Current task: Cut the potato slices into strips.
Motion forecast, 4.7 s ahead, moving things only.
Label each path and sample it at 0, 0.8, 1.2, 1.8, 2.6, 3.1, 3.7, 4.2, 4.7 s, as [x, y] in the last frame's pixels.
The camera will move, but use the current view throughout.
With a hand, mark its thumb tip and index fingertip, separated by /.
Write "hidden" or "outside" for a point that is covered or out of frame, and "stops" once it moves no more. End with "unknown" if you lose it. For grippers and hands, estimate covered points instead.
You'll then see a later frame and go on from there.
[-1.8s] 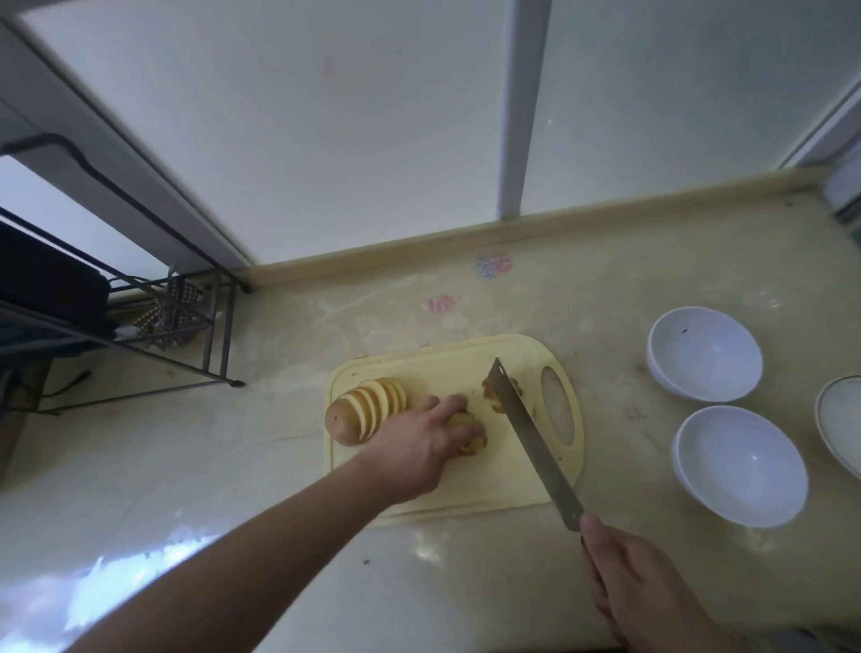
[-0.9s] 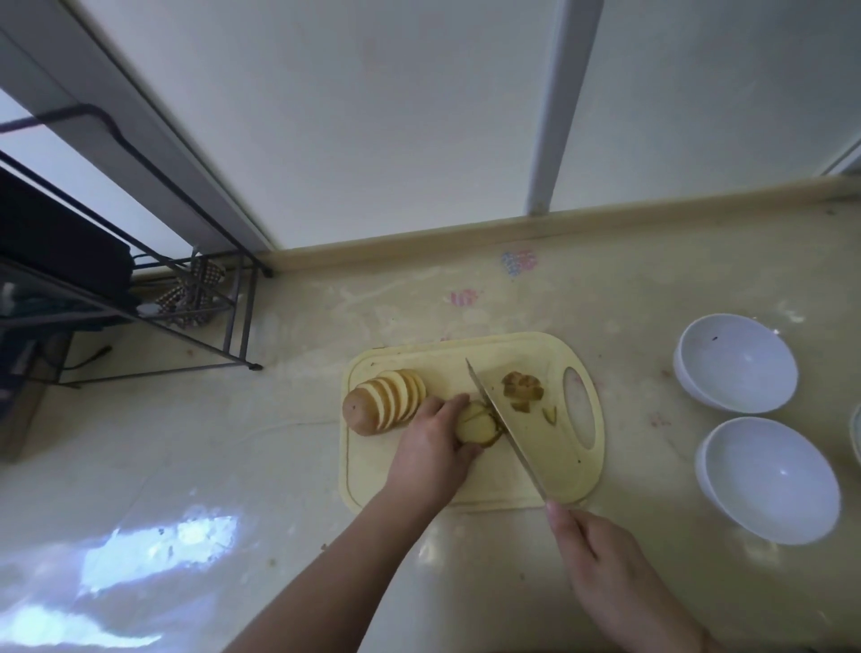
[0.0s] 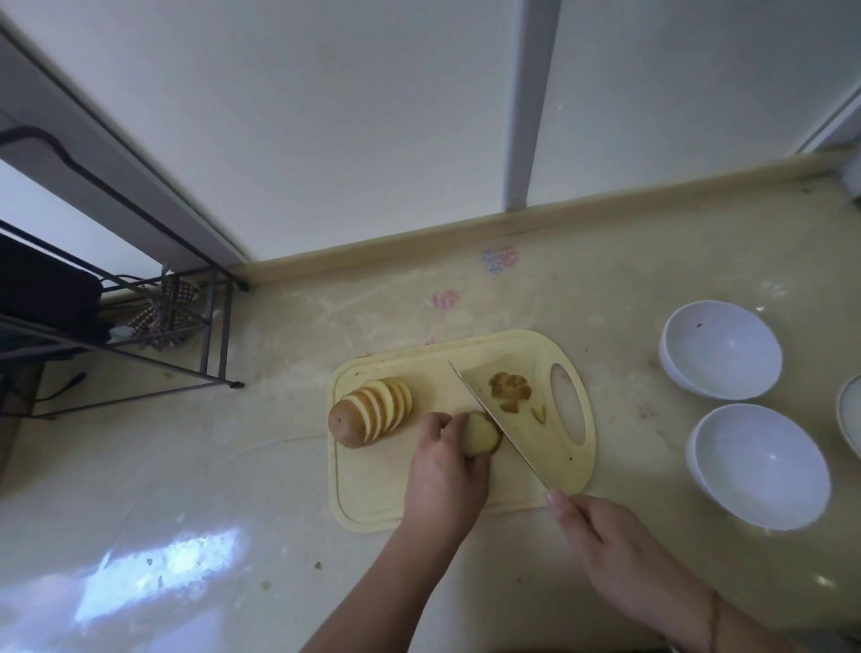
steel cleaver with brown handle: [504, 434] [511, 465] [497, 427] [504, 482] [481, 458] [480, 464] [493, 508] [522, 450] [508, 422]
small potato slice: [479, 432] [484, 430] [482, 439] [478, 428] [476, 430] [478, 429] [478, 429] [496, 397] hidden
left hand: [480, 453]/[471, 413] [480, 454]/[491, 436] [481, 453]/[481, 439] [474, 454]/[481, 445] [467, 462]/[467, 458] [469, 456]/[470, 450] [393, 476]/[409, 481] [385, 475]/[398, 482] [412, 435]/[407, 397]
right hand: [549, 486]/[586, 542] [568, 528]/[592, 585] [543, 473]/[572, 535] [545, 534]/[574, 588] [537, 524]/[548, 569] [538, 516]/[548, 570] [539, 588]/[578, 602] [574, 489]/[620, 549] [561, 466]/[595, 519]

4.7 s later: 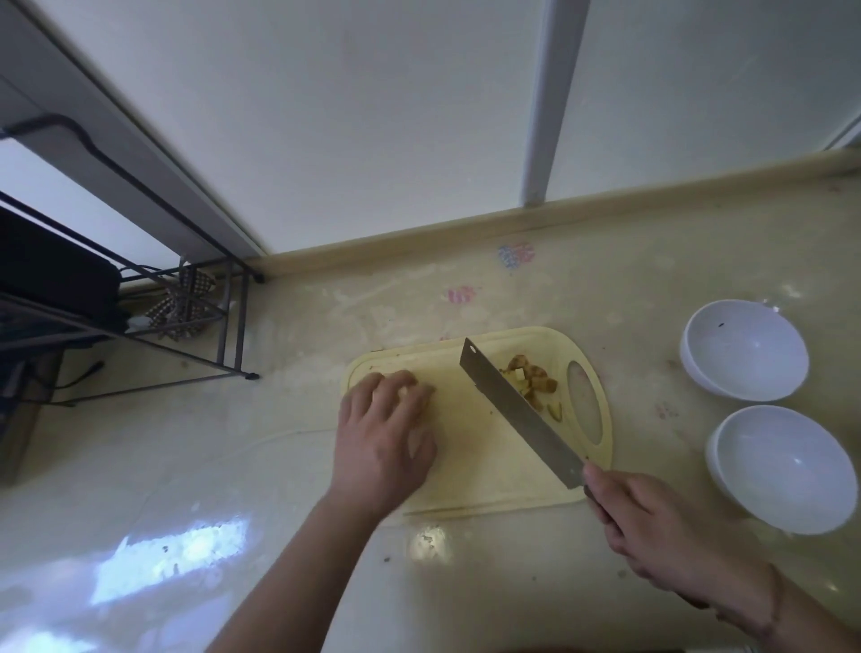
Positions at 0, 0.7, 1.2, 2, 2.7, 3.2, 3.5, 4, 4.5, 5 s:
steel cleaver with brown handle: [526, 419] [532, 432] [541, 429] [536, 461] [535, 501] [515, 475] [527, 477] [520, 499] [513, 483] [501, 498]
round potato slice: hidden [426, 379] [432, 385] [466, 457] [486, 460] stops
left hand: [427, 430]/[423, 391] [436, 398]/[429, 355] [465, 403]/[449, 358] [480, 480]/[463, 442] [493, 484]/[493, 466] [495, 485]/[496, 466] [492, 488]/[482, 468] [489, 487]/[484, 466] [487, 489]/[479, 469] [480, 489]/[478, 483]
right hand: [581, 464]/[615, 519] [586, 485]/[617, 542] [593, 484]/[619, 539] [596, 514]/[635, 571] [594, 540]/[645, 596] [578, 529]/[613, 581] [588, 528]/[625, 578] [613, 562]/[631, 600] [588, 533]/[618, 580] [606, 572]/[612, 594]

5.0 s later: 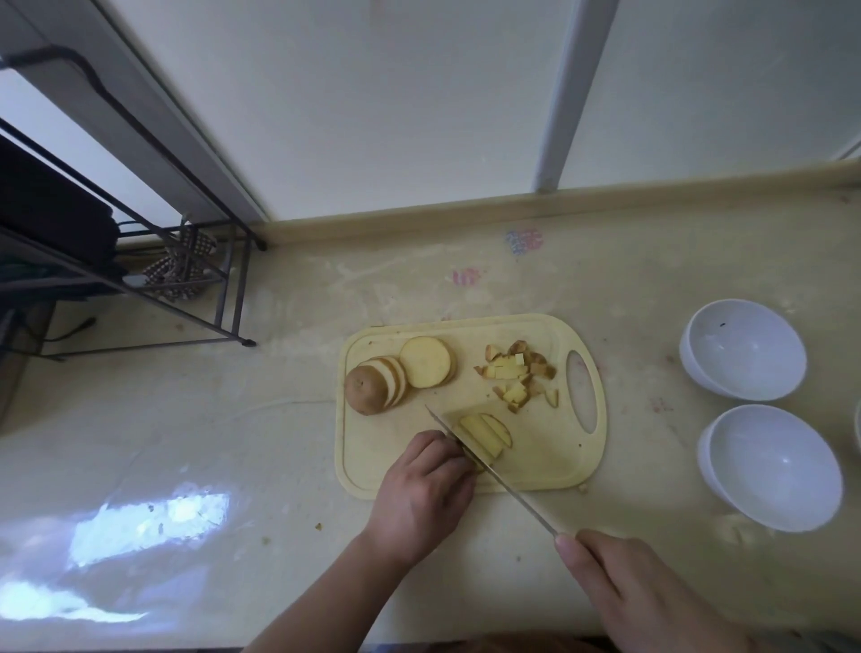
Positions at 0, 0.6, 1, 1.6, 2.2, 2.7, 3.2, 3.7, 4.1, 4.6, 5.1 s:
steel cleaver with brown handle: [495, 475] [477, 455] [480, 468] [474, 471] [473, 464] [480, 479] [483, 477] [477, 471] [470, 456] [473, 458] [569, 434]
left hand: [472, 469]/[470, 463] [472, 470]/[468, 462] [464, 470]/[463, 465] [464, 469]/[467, 461] [417, 447]/[418, 436] [471, 424]/[481, 427] [475, 442]/[475, 437] [473, 414]/[470, 418] [442, 460]/[440, 462] [459, 483]/[469, 467] [478, 466]/[509, 427]
right hand: [598, 549]/[596, 575] [540, 502]/[563, 552] [552, 525]/[579, 560] [548, 526]/[565, 564] [535, 512]/[571, 562] [523, 514]/[553, 562] [534, 518]/[555, 561] [527, 515]/[555, 561] [528, 501]/[560, 559] [531, 499]/[574, 556] [628, 496]/[640, 565]

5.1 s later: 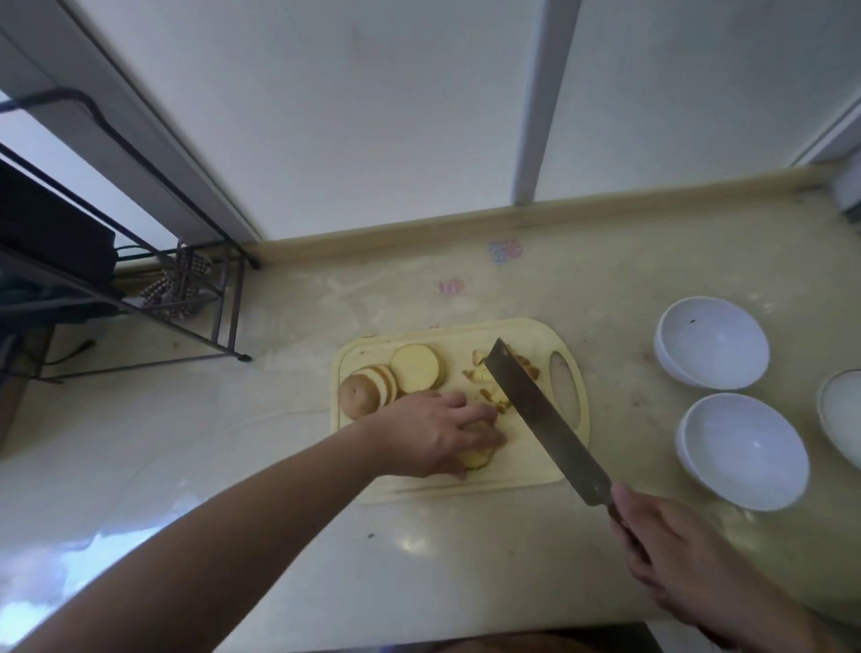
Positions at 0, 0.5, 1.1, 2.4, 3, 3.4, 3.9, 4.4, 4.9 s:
steel cleaver with brown handle: [550, 427] [520, 442] [499, 437] [505, 441] [499, 473] [497, 446] [485, 468] [483, 459] [477, 476]
round potato slice: [476, 447] [459, 443] [467, 441] [466, 442] [474, 432] [476, 432] [479, 433] [479, 432] [471, 437]
left hand: [470, 466]/[498, 427] [471, 477]/[456, 432] [494, 460]/[455, 416] [473, 464]/[465, 449] [472, 458]/[469, 452] [474, 459]/[467, 453] [467, 466]/[462, 461] [468, 466]/[462, 462] [458, 472]/[455, 467]
right hand: [604, 478]/[623, 549] [572, 493]/[607, 554] [565, 489]/[588, 538] [558, 488]/[594, 543] [573, 522]/[583, 560] [561, 482]/[581, 539] [552, 510]/[560, 549] [562, 502]/[564, 550] [538, 530]/[561, 569]

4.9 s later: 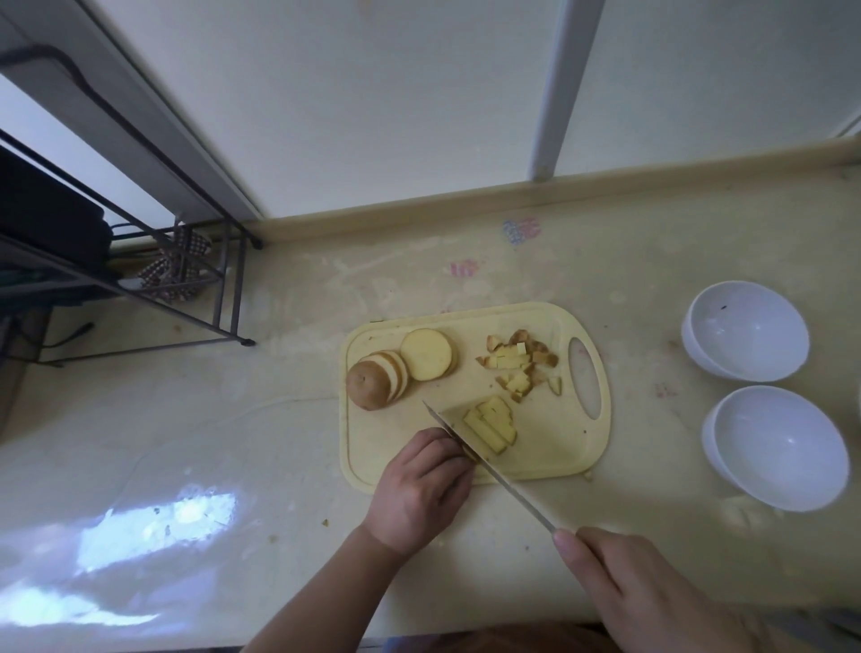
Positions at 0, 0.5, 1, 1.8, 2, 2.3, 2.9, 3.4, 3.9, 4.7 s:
steel cleaver with brown handle: [494, 471] [485, 461] [497, 485] [499, 503] [508, 495] [518, 480] [515, 437] [541, 387] [564, 382] [580, 361]
round potato slice: [486, 428] [488, 428] [494, 423] [495, 425] [496, 422] [504, 411] [514, 382] hidden hidden hidden
round potato slice: [425, 354] [425, 354] [425, 354] [425, 354] [425, 354] [425, 354] [425, 354] [425, 354] [425, 354] [442, 350]
left hand: [471, 463]/[468, 458] [474, 462]/[471, 456] [386, 461]/[395, 454] [357, 458]/[371, 449] [357, 461]/[370, 448] [359, 461]/[372, 449] [360, 462]/[375, 453] [364, 456]/[380, 436] [462, 344]/[527, 338] [464, 363]/[451, 315]
right hand: [563, 534]/[581, 568] [567, 533]/[575, 563] [594, 594]/[597, 568] [555, 546]/[589, 561] [568, 532]/[595, 537] [580, 509]/[603, 511] [577, 473]/[612, 510] [614, 410]/[635, 469] [635, 414]/[640, 501] [640, 402]/[628, 483]

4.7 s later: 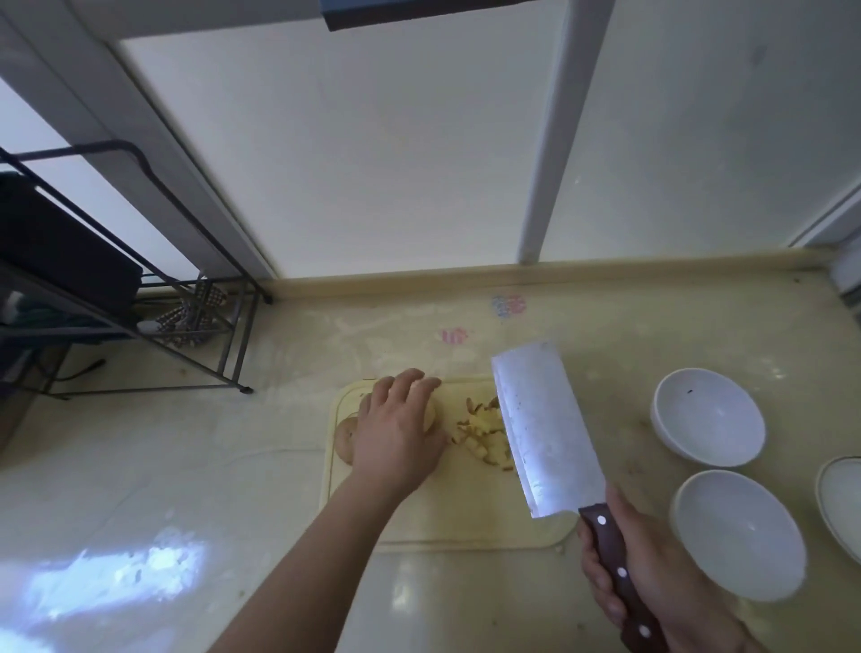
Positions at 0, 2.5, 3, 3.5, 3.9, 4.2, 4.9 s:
steel cleaver with brown handle: [549, 434] [460, 504] [462, 506] [464, 509] [466, 511] [454, 517] [449, 506]
round potato slice: [426, 412] [462, 521] [458, 524] [456, 524] [451, 516] [458, 505] [462, 504]
left hand: [445, 426]/[437, 380] [464, 534]/[461, 511] [454, 536]/[449, 519] [455, 538]/[454, 516] [447, 540]/[443, 528] [450, 522]/[449, 516] [452, 522]/[449, 515]
right hand: [601, 478]/[590, 559] [501, 571]/[546, 625] unknown

